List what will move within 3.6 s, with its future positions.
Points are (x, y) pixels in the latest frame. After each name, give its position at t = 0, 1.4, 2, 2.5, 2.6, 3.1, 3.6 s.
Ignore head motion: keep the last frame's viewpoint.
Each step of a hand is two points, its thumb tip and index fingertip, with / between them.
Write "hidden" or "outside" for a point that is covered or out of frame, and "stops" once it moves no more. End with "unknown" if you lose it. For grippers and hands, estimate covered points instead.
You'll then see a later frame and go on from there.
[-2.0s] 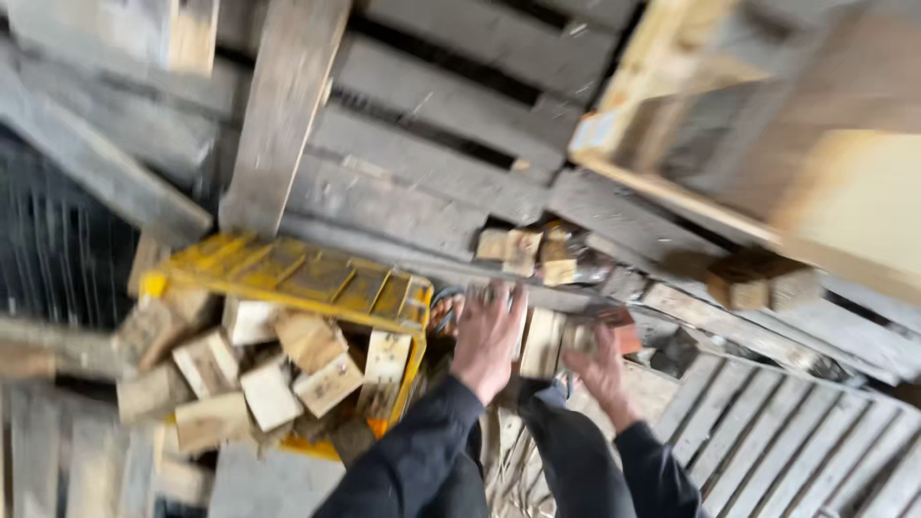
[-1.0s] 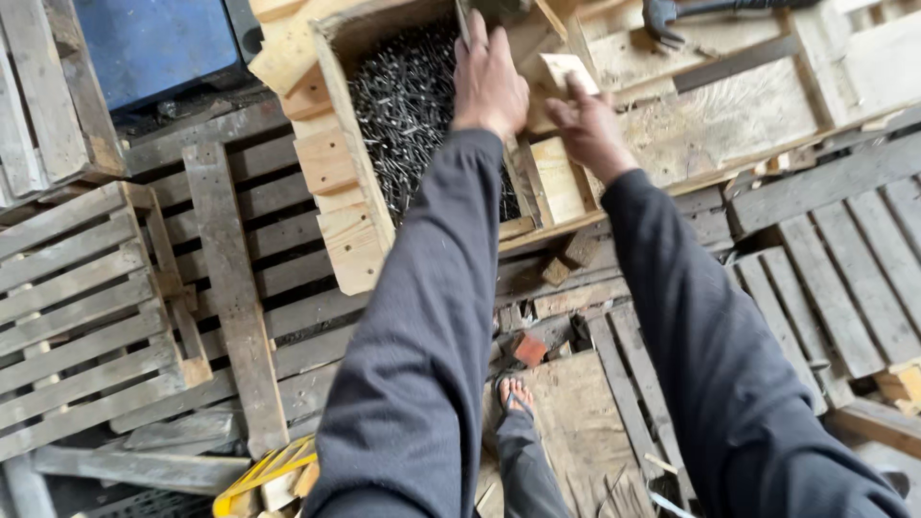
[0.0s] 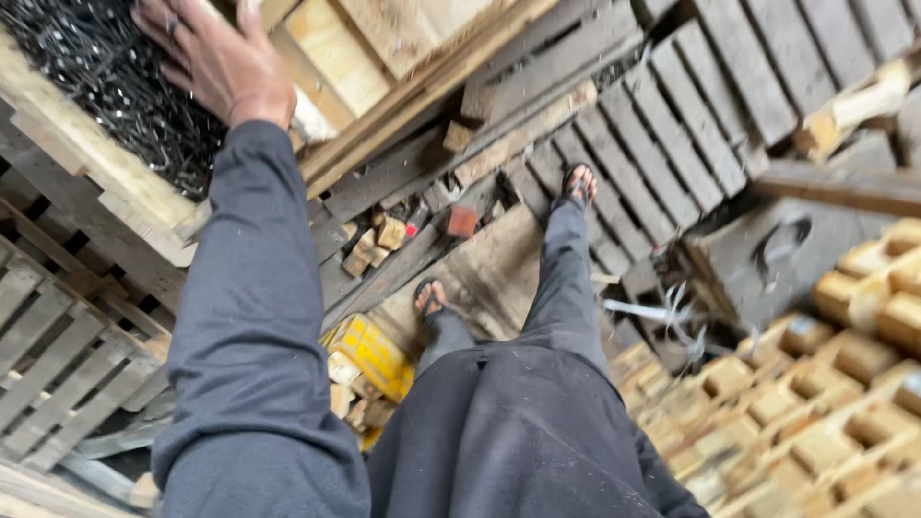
right hand: (577, 369)/(574, 366) outside outside outside outside outside outside

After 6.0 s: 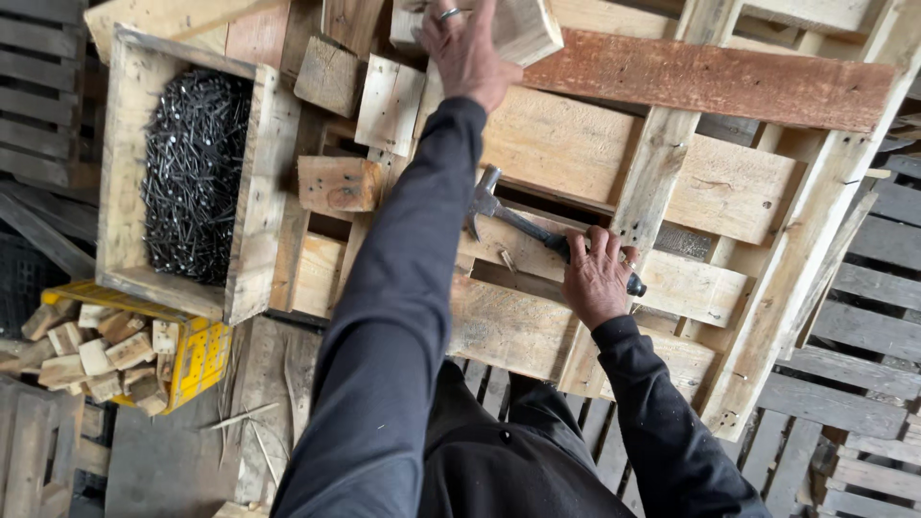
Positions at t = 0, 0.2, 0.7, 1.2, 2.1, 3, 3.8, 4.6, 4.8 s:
claw hammer with black handle: (540, 233) (532, 235) (515, 241) (512, 241) (515, 261) outside (393, 442) (512, 226) (505, 320)
tan and brown wooden block: (515, 26) (490, 31) (382, 222) (357, 318) (426, 324) (433, 291) (433, 292) (414, 301) (407, 308)
left hand: (524, 58)/outside (499, 59)/outside (338, 249)/(371, 217) (339, 328)/(402, 310) (435, 359)/(373, 306) (445, 325)/(391, 278) (449, 334)/(393, 283) (428, 337)/(364, 288) (426, 329)/(367, 289)
right hand: (573, 261)/(569, 224) (579, 258)/(571, 224) (574, 253)/(581, 220) (572, 253)/(578, 220) (581, 252)/(593, 229) (516, 452)/(519, 406) (483, 417)/(507, 408) (566, 218)/(579, 179) (451, 341)/(407, 292)

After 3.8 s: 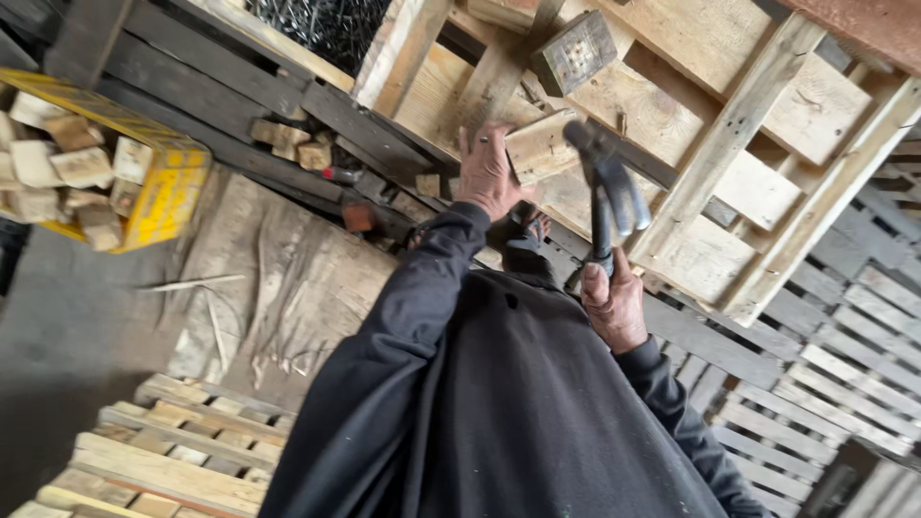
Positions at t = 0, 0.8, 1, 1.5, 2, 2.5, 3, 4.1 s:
claw hammer with black handle: (602, 209) (728, 53) (763, 101) stops
tan and brown wooden block: (544, 145) (530, 146) (514, 156) (609, 190) (569, 181) (562, 180) (563, 185) (557, 187)
left hand: (539, 193)/(512, 125) (527, 188)/(492, 118) (522, 182)/(485, 123) (501, 187)/(514, 123) (491, 193)/(519, 136) (482, 199)/(520, 122) (535, 227)/(545, 139) (525, 154)/(526, 133)
right hand: (589, 254)/(597, 258) (686, 103)/(712, 68) (547, 196)/(539, 129) (591, 217)/(622, 161) (560, 207)/(584, 153) (544, 209)/(577, 142) (562, 216)/(592, 167) (559, 215)/(578, 166)

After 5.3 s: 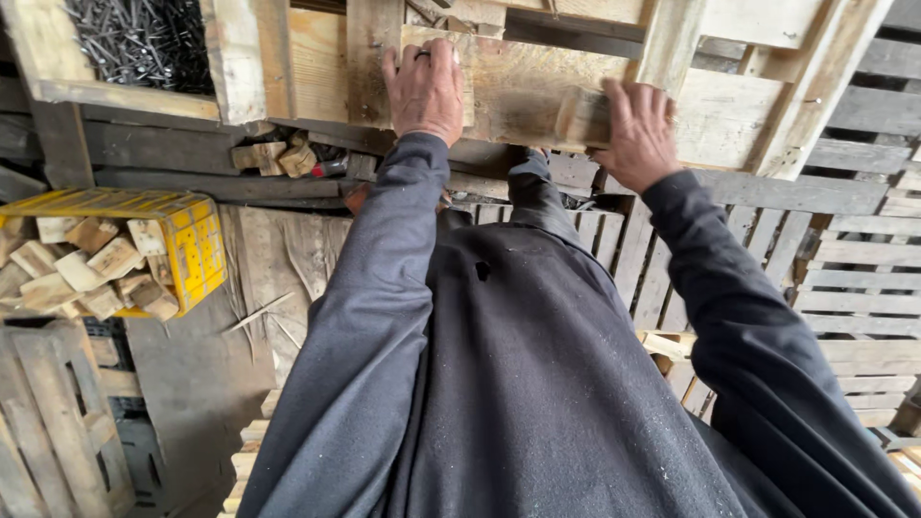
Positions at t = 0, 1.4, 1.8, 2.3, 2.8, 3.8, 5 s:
tan and brown wooden block: (593, 118) (587, 143) (578, 166) (600, 95) (591, 98) (583, 138) (594, 108)
left hand: (455, 53)/(449, 43) (562, 164)/(557, 114) (556, 194)/(544, 148) (596, 46)/(570, 41) (578, 47)/(547, 89) (542, 173)/(555, 126) (563, 110)/(556, 108)
right hand: (596, 154)/(606, 67) (611, 168)/(618, 156) (596, 196)/(605, 182) (650, 76)/(647, 63) (643, 55)/(616, 57) (596, 180)/(620, 108) (616, 87)/(612, 77)

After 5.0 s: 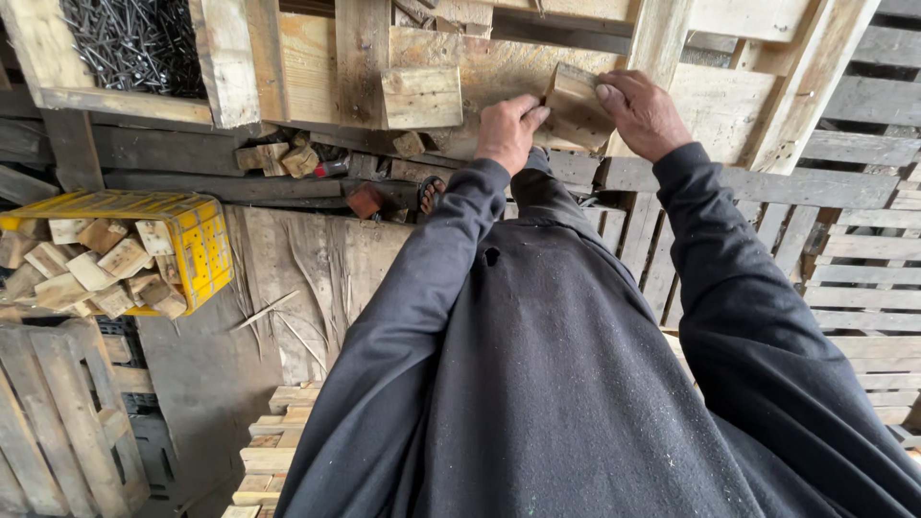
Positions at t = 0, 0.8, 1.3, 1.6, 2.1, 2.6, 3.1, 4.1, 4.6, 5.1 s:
claw hammer with black handle: hidden hidden (615, 159) (861, 345) (804, 232) (591, 149) outside (740, 5) stops
tan and brown wooden block: (581, 105) (543, 104) (545, 102) (544, 100) (546, 99) (536, 98) (552, 139) (576, 104) (574, 119) (558, 112)
grey wooden block with stamped side: outside outside hidden hidden hidden hidden hidden outside (502, 114) (496, 112)
left hand: (550, 108)/(544, 106) (550, 141)/(512, 82) (540, 148)/(503, 89) (538, 146)/(504, 87) (539, 144)/(503, 84) (540, 144)/(502, 82) (539, 171)/(533, 123) (462, 4)/outside (474, 151)/(479, 85) (475, 155)/(480, 74)

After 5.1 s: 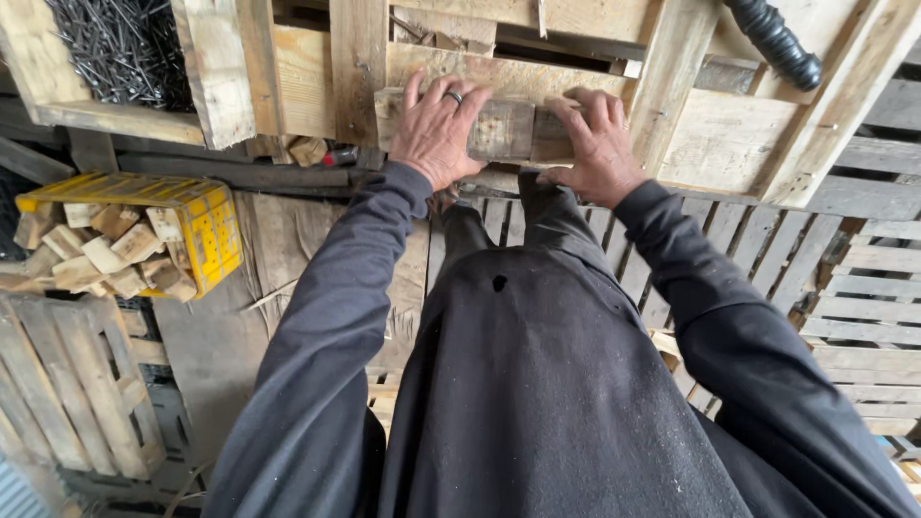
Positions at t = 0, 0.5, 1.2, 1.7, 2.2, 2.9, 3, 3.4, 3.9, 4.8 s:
pale wooden block: (410, 119) (416, 131) (414, 123) (419, 121) (424, 120) (414, 122) (414, 122) (423, 121) (421, 126) (422, 102)
tan and brown wooden block: (564, 132) (568, 131) (567, 137) (582, 128) (566, 123) (585, 126) (583, 125) (565, 126) (567, 134) (571, 116)
left hand: (476, 169)/(484, 88) (490, 161)/(491, 60) (474, 179)/(477, 100) (415, 98)/(367, 48) (461, 148)/(412, 50) (491, 165)/(498, 82) (475, 173)/(466, 56) (457, 165)/(450, 54) (481, 169)/(482, 93) (474, 145)/(491, 64)
right hand: (550, 172)/(552, 102) (572, 164)/(577, 99) (576, 167)/(576, 114) (590, 158)/(585, 95) (576, 155)/(574, 90) (591, 157)/(599, 95) (593, 157)/(599, 95) (569, 156)/(569, 91) (578, 165)/(572, 102) (576, 154)/(573, 75)

